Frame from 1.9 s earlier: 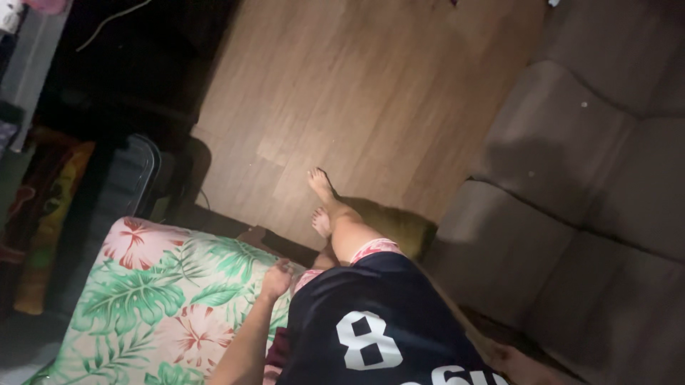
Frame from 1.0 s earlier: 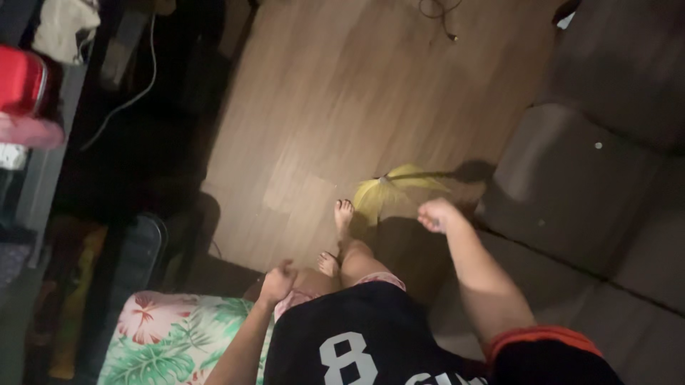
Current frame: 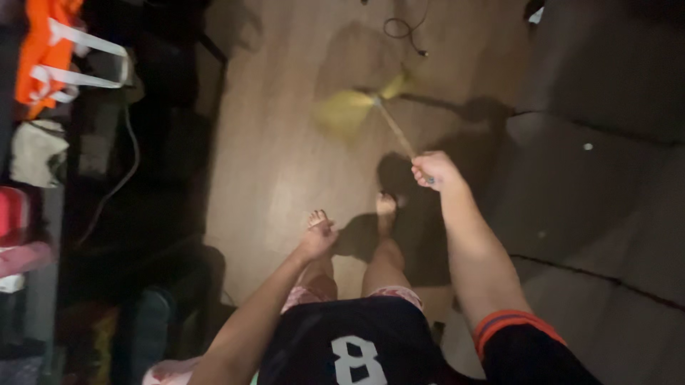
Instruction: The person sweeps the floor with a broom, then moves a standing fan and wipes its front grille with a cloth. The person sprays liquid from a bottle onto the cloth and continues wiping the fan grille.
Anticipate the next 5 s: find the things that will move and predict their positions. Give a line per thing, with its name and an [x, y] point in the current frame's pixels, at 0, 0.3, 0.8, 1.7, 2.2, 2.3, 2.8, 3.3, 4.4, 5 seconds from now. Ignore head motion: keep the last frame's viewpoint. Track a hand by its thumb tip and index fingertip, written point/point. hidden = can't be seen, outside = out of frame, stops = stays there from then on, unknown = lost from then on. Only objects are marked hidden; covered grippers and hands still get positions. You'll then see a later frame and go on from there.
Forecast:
yellow broom with wooden handle: [380, 105] [436, 114] [480, 208] [319, 165] [281, 228] [284, 176] [257, 60] [244, 48] outside outside
left hand: [337, 231]/[332, 219] [355, 238]/[347, 228] [378, 232]/[367, 224] [341, 237]/[334, 228] [322, 244]/[315, 240] [319, 234]/[313, 231] [315, 158]/[313, 159] [283, 123]/[275, 124] [218, 87]/[217, 85] [218, 78]/[219, 76]
right hand: [414, 163]/[415, 165] [537, 217]/[524, 214] [517, 209]/[519, 217] [426, 215]/[426, 214] [324, 194]/[331, 193] [345, 142]/[350, 142] [355, 81]/[354, 77] [304, 18]/[312, 19] outside outside

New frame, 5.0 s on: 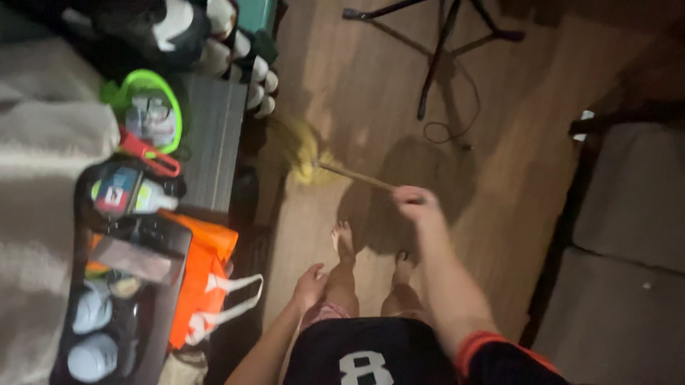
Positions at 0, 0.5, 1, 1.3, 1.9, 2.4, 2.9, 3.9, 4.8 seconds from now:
yellow broom with wooden handle: [330, 168] [469, 170] outside outside [527, 284] [540, 233] [498, 200] [552, 221] [540, 226]
left hand: [326, 274]/[321, 262] [348, 258]/[344, 245] [480, 250]/[481, 235] [434, 244]/[435, 235] [476, 227]/[479, 221] [425, 221]/[425, 213] [404, 223]/[412, 216] [400, 221]/[396, 216] [392, 214]/[387, 208]
right hand: [411, 189]/[415, 190] [542, 283]/[536, 289] outside [490, 334]/[495, 341] [493, 263]/[502, 275] [491, 249]/[489, 255] [440, 284]/[450, 279] [511, 231]/[504, 239] [501, 237]/[492, 241]

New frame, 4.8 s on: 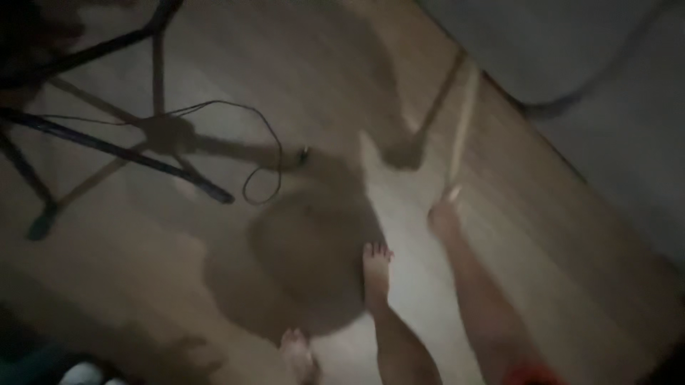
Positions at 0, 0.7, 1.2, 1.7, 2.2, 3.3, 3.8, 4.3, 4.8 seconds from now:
yellow broom with wooden handle: [466, 123] outside outside outside outside outside outside outside outside
left hand: [319, 346]/[311, 336] outside outside outside outside outside outside outside outside
right hand: [446, 193]/[446, 200] outside outside outside outside outside outside outside outside

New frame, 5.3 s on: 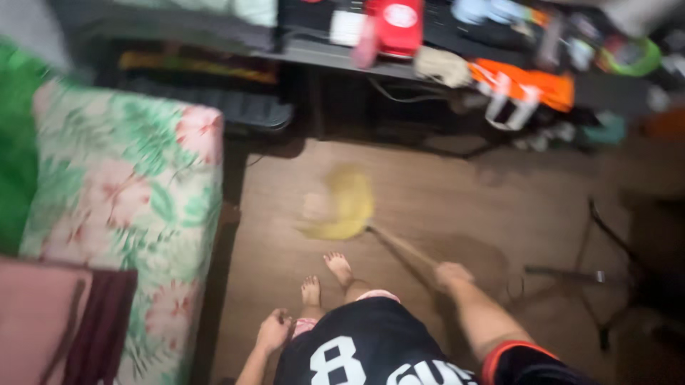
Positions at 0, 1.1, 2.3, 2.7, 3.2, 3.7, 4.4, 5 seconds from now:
yellow broom with wooden handle: [367, 222] [451, 288] outside outside outside outside stops
black standing fan with metal grille: [610, 278] [610, 278] [610, 278] [610, 278] [610, 278] [610, 278] [610, 278] outside
left hand: [293, 314]/[286, 307] [435, 335]/[433, 320] [540, 333]/[528, 319] [638, 363]/[621, 346] outside outside outside outside
right hand: [441, 272]/[440, 271] outside outside outside outside outside outside outside

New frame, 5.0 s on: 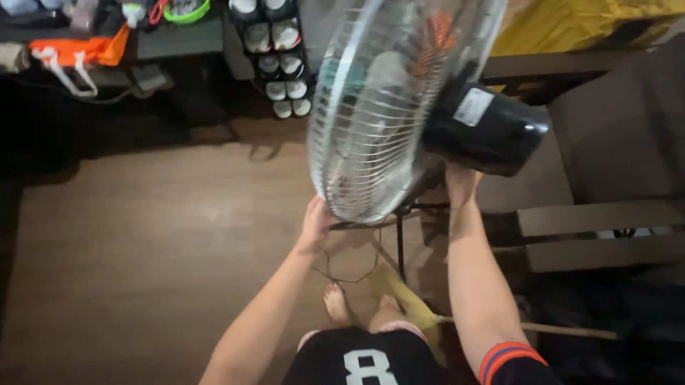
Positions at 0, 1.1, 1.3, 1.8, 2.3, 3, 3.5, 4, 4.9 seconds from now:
black standing fan with metal grille: [417, 123] [255, 121] [193, 130] outside outside outside outside outside outside
left hand: [329, 197]/[339, 193] [238, 262]/[174, 237] [112, 279]/[124, 247] [30, 329]/[7, 313] [79, 305]/[65, 301] outside outside outside outside
right hand: [446, 155]/[459, 141] [306, 153]/[305, 135] [257, 157]/[258, 147] [51, 186]/[48, 180] outside outside outside outside outside

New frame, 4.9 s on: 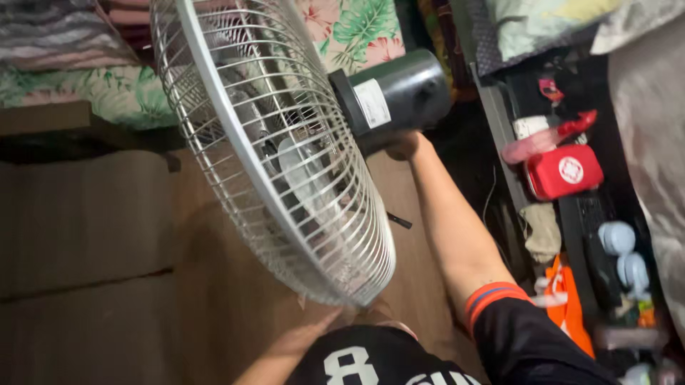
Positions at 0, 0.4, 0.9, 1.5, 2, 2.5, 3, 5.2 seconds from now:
black standing fan with metal grille: [310, 144] [302, 186] [295, 191] [240, 189] [206, 187] [194, 175] [199, 161] [300, 52]
left hand: [344, 275]/[325, 250] [209, 193]/[147, 124] [259, 222]/[205, 109] [191, 161]/[156, 31] [179, 163]/[117, 49] [156, 170]/[57, 49] [152, 164]/[62, 37] unknown
right hand: [389, 123]/[390, 102] [348, 313]/[419, 291] [310, 276]/[369, 259] [224, 224]/[326, 222] [196, 259]/[304, 251] [216, 227]/[292, 212] [229, 211]/[312, 181] [335, 79]/[446, 18]

